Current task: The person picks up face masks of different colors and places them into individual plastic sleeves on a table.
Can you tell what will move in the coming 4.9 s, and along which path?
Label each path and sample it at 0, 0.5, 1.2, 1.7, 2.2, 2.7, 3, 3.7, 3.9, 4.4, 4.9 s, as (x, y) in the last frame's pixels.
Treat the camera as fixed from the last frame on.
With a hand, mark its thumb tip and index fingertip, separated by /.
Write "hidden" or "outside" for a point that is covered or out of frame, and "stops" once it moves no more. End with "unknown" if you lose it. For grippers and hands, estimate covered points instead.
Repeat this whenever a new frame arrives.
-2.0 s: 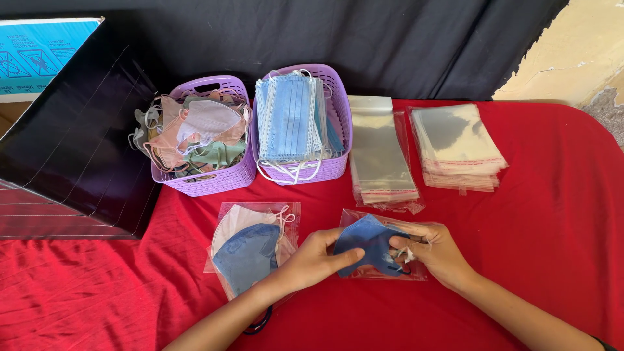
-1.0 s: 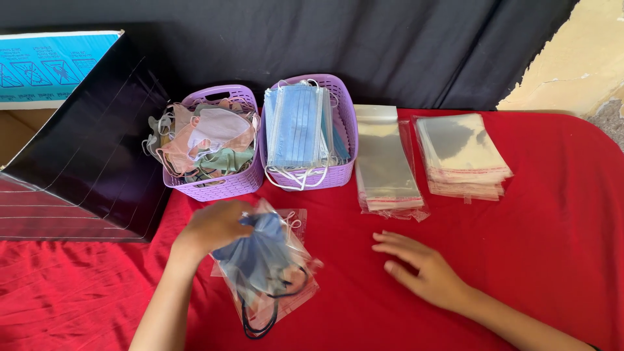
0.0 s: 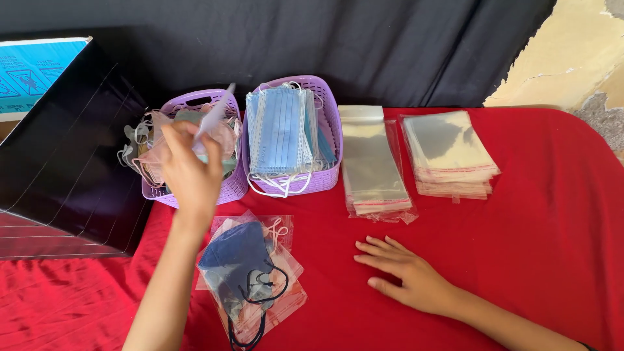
white folded face mask: (215, 117) (369, 259) (357, 256) (355, 250) (377, 243) (387, 235) (407, 218) (395, 240) (389, 248) (379, 258) (359, 248)
clear plastic sleeve: hidden (451, 150) (414, 174) (370, 236) (375, 240) (351, 246) (336, 229) (339, 233) (349, 238) (357, 246) (351, 239)
left hand: (203, 136)/(193, 136) (345, 257)/(363, 241) (335, 232)/(358, 242) (340, 239)/(344, 241) (350, 253)/(349, 252) (348, 255)/(336, 226) (329, 229)/(334, 220) (336, 237)/(337, 218) (344, 250)/(347, 227) (347, 257)/(349, 222) (337, 239)/(336, 217)
right hand: (371, 282)/(353, 257) (453, 192)/(441, 186) (432, 210)/(429, 212) (411, 244)/(404, 246) (403, 242)/(400, 237) (402, 241)/(406, 205) (426, 216)/(420, 203) (416, 227)/(408, 220) (407, 232)/(398, 228) (394, 232)/(392, 226) (394, 246)/(384, 230)

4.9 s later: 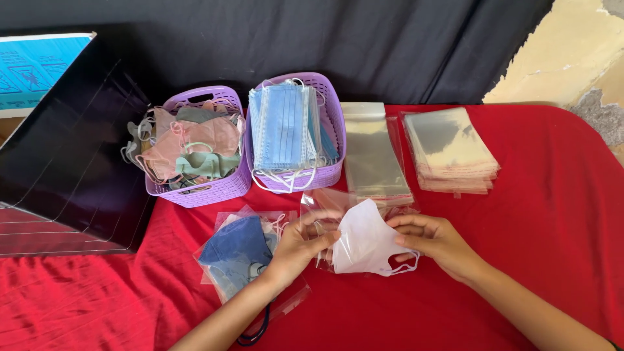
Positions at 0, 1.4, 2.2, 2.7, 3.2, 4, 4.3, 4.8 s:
white folded face mask: (365, 241) (377, 221) (375, 221) (371, 233) (363, 251) (283, 247) stops
clear plastic sleeve: (356, 232) (364, 208) (377, 213) (376, 230) (366, 251) (309, 253) stops
left hand: (342, 233)/(341, 211) (359, 250)/(350, 207) (369, 263)/(376, 244) (349, 244)/(351, 219) (344, 239)/(349, 240) (209, 146)/(218, 137) (238, 143)/(217, 130) (201, 141)/(199, 132)
right hand: (397, 239)/(387, 224) (396, 231)/(390, 218) (399, 232)/(390, 221) (398, 232)/(387, 224) (389, 260)/(375, 245) (391, 276)/(374, 251) stops

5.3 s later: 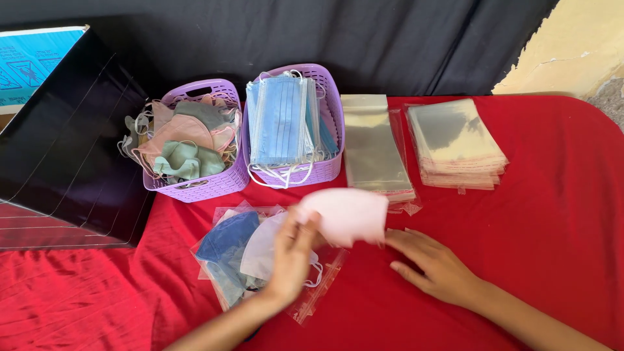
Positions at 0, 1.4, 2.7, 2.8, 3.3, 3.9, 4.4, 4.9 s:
pink folded face mask: (343, 214) (360, 249) (369, 253) (370, 253) (392, 227) (386, 220) (383, 255) (406, 221)
clear plastic sleeve: (452, 137) (434, 177) (408, 243) (409, 246) (390, 250) (349, 219) (362, 211) (326, 219)
left hand: (314, 216)/(322, 208) (329, 222)/(358, 230) (345, 238)/(350, 233) (345, 237)/(353, 232) (355, 252)/(347, 223) (345, 235)/(346, 227) (361, 254)/(359, 224) (332, 221)/(340, 208)
right hand: (394, 266)/(382, 238) (450, 202)/(443, 199) (414, 256)/(393, 236) (396, 267)/(379, 245) (421, 223)/(413, 214) (417, 226)/(403, 212) (402, 247)/(395, 243) (422, 223)/(437, 187)

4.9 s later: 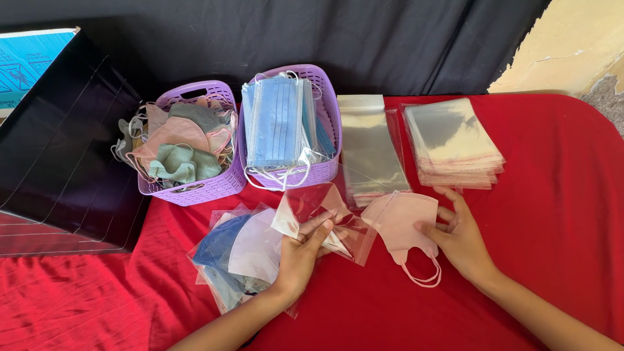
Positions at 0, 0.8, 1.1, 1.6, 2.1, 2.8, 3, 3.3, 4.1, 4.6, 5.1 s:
pink folded face mask: (403, 222) (411, 225) (385, 237) (363, 220) (358, 218) (377, 231) (371, 226) (369, 223) (361, 234) (359, 236) (353, 240)
clear plastic sleeve: (322, 222) (326, 221) (318, 214) (330, 209) (329, 211) (359, 229) (353, 225) (355, 223) (362, 232) (364, 235) (367, 237)
left hand: (328, 224)/(336, 210) (327, 225)/(333, 207) (334, 231)/(342, 213) (337, 234)/(343, 208) (335, 232)/(344, 224) (333, 224)/(330, 198) (338, 231)/(335, 210) (345, 238)/(337, 206) (347, 244)/(349, 217) (338, 235)/(342, 202) (335, 230)/(338, 227)
right hand: (419, 224)/(434, 188) (433, 220)/(435, 209) (409, 223)/(398, 222) (377, 224)/(370, 225) (372, 226)/(367, 220) (389, 222)/(389, 224) (389, 220)/(389, 220) (385, 218)/(380, 197) (375, 230)/(365, 208) (376, 229)/(364, 209) (377, 236)/(361, 219)

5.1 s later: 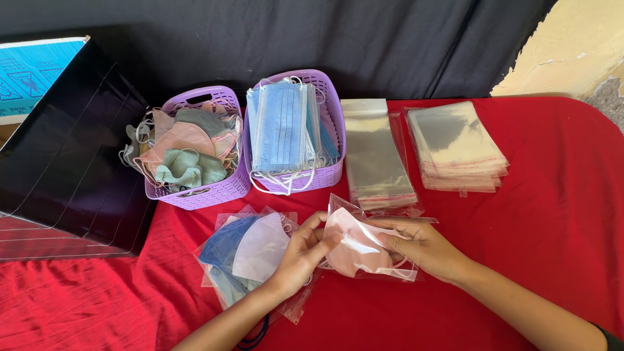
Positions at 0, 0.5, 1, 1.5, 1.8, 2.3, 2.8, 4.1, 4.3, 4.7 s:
pink folded face mask: (357, 244) (313, 250) (263, 229) stops
clear plastic sleeve: (371, 241) (320, 262) (278, 240) stops
pink folded face mask: (179, 138) (179, 138) (179, 138) (175, 134) (176, 138) (171, 136) (155, 127) (367, 264) (364, 263) (358, 267)
clear plastic sleeve: hidden hidden hidden hidden hidden hidden (445, 139) (446, 144) (423, 185) (366, 257)
mint green face mask: (189, 168) (189, 168) (189, 168) (182, 179) (188, 179) hidden hidden (182, 246) stops
left hand: (339, 234)/(341, 231) (294, 236)/(291, 227) (192, 141)/(201, 138) (178, 143)/(170, 164) (189, 161)/(177, 146) (182, 154)/(185, 155) (165, 147)/(164, 153) (344, 254)/(361, 244) (337, 237)/(362, 242) (351, 254)/(360, 243)
right hand: (380, 239)/(364, 222) (411, 259)/(394, 247) (402, 276)/(385, 254) (402, 275)/(385, 254) (402, 275)/(386, 255) (402, 273)/(385, 251) (402, 273)/(386, 252) (474, 167)/(466, 163) (441, 201)/(430, 200) (393, 261)/(384, 252)

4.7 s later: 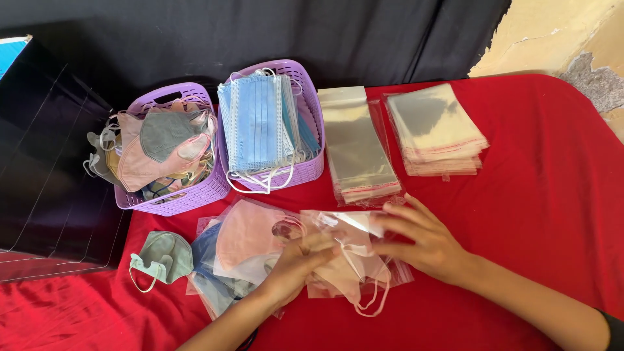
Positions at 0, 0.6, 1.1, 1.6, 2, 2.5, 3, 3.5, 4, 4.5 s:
pink folded face mask: (345, 263) (357, 259) (386, 217) (409, 190) (382, 237) (357, 240) (346, 237) (336, 244) (293, 247) (293, 247)
clear plastic sleeve: (353, 252) (368, 269) (332, 229) (333, 235) (339, 241) (343, 237) (335, 235) (337, 242) (303, 243) (303, 243)
left hand: (338, 249)/(347, 237) (345, 256)/(352, 249) (315, 226)/(322, 215) (314, 223)/(330, 223) (330, 238)/(339, 219) (329, 241)/(333, 215) (328, 246)/(322, 204) (318, 235)/(324, 216) (221, 223)/(217, 226) (171, 246)/(162, 243)
right hand: (381, 253)/(372, 245) (380, 275)/(361, 256) (403, 210)/(394, 197) (438, 188)/(439, 168) (401, 223)/(387, 216) (366, 222)/(368, 235) (369, 230)/(358, 219) (364, 244)/(349, 234) (382, 255)/(367, 240) (382, 254)/(367, 239)

